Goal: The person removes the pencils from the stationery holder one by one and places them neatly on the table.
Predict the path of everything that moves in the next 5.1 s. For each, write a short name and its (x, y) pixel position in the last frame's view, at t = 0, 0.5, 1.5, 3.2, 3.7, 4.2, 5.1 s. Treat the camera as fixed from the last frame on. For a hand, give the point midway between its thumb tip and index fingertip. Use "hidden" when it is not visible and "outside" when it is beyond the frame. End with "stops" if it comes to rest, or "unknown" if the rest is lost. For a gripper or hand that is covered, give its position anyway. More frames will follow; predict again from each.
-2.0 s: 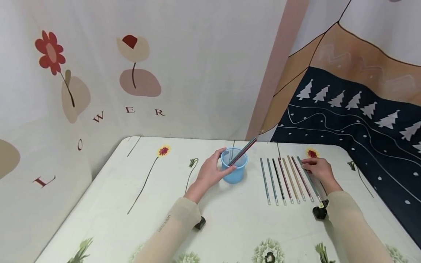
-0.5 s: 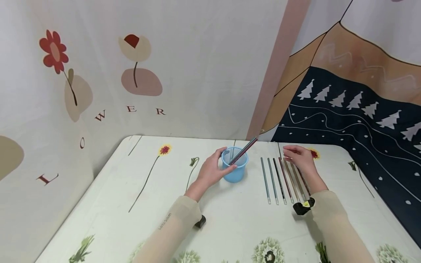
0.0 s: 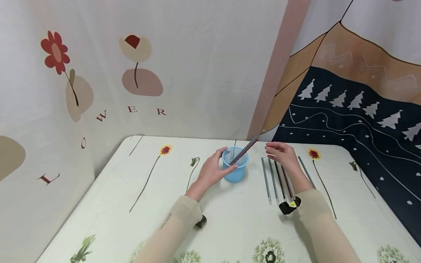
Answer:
red pencil: (245, 150) (245, 150) (247, 150) (273, 131) (289, 131) (305, 136) (323, 151)
right hand: (262, 145) (249, 145) (249, 140) (282, 113) (295, 112) (311, 116) (327, 129)

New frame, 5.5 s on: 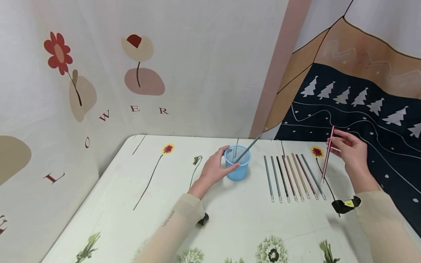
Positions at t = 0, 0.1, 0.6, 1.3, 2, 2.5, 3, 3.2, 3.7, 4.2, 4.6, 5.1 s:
red pencil: (328, 155) (328, 156) (329, 165) (327, 174) (322, 176) stops
right hand: (328, 133) (327, 134) (323, 142) (314, 154) (310, 159) (309, 160) (310, 158) (310, 156) (302, 151) (288, 147) (275, 146) (259, 145)

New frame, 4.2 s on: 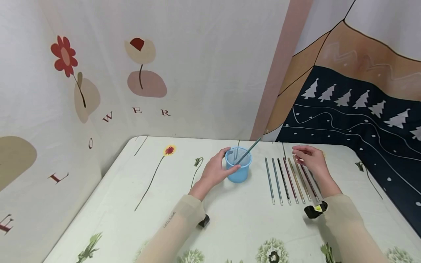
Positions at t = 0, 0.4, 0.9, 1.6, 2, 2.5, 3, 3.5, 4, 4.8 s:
teal pencil: (248, 151) (248, 151) (248, 151) (248, 151) (247, 151) (251, 147) (253, 144) (257, 139) (264, 137) (281, 143)
right hand: (289, 149) (276, 147) (260, 147) (246, 147) (247, 144) (251, 138) (254, 133) (259, 127) (265, 124) (279, 125)

